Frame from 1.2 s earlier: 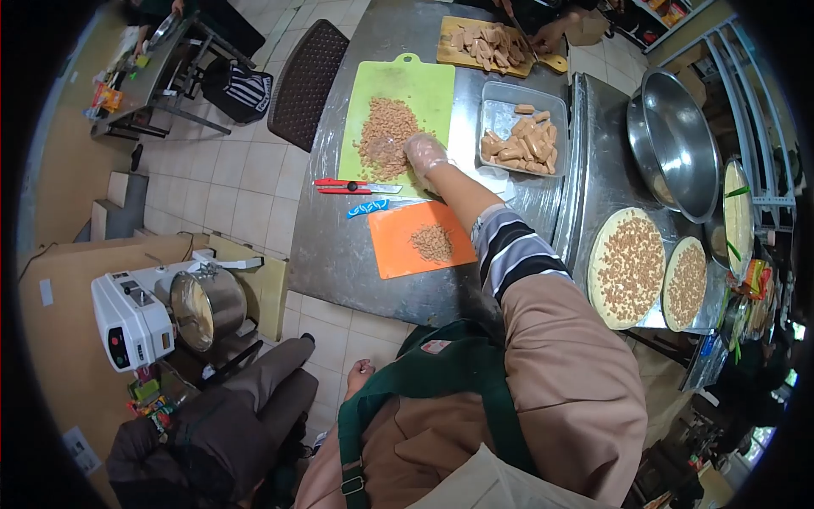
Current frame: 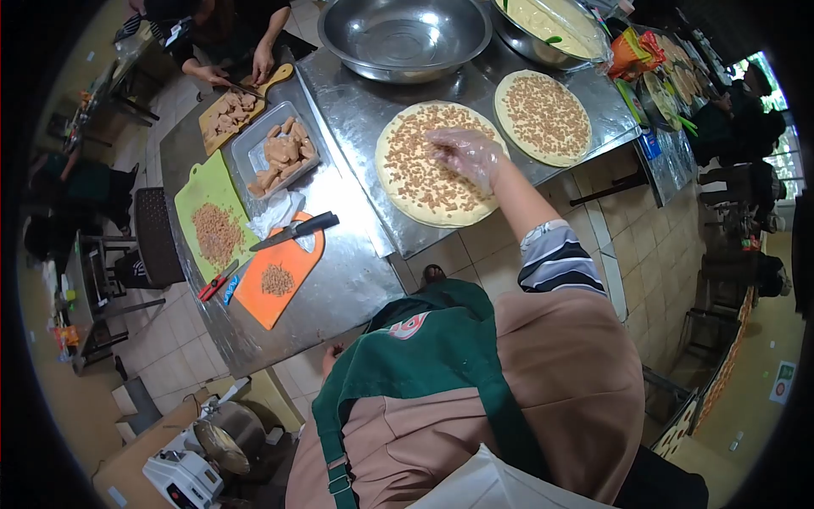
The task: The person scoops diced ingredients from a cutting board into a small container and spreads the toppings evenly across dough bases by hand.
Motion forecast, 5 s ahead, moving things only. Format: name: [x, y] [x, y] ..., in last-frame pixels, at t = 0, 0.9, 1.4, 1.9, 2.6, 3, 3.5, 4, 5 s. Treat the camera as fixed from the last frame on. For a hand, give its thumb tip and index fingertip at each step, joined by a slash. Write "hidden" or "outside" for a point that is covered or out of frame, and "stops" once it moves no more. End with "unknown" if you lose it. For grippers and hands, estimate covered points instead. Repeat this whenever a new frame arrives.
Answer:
handful of diced sausage: [448, 148] [490, 163] [492, 164] [495, 187] [474, 194] [463, 204] [442, 199] [504, 172] [503, 127]
left hand: [345, 352]/[339, 346] [375, 349]/[372, 346] [370, 356]/[369, 354] [363, 355]/[360, 352] [358, 354]/[352, 349] stops
right hand: [435, 139]/[429, 138] [478, 162]/[477, 160] [483, 159]/[481, 160] [488, 186]/[484, 179] [463, 197]/[467, 193] [453, 202]/[457, 198] [431, 195]/[433, 197] [490, 172]/[487, 166] [499, 130]/[493, 126]

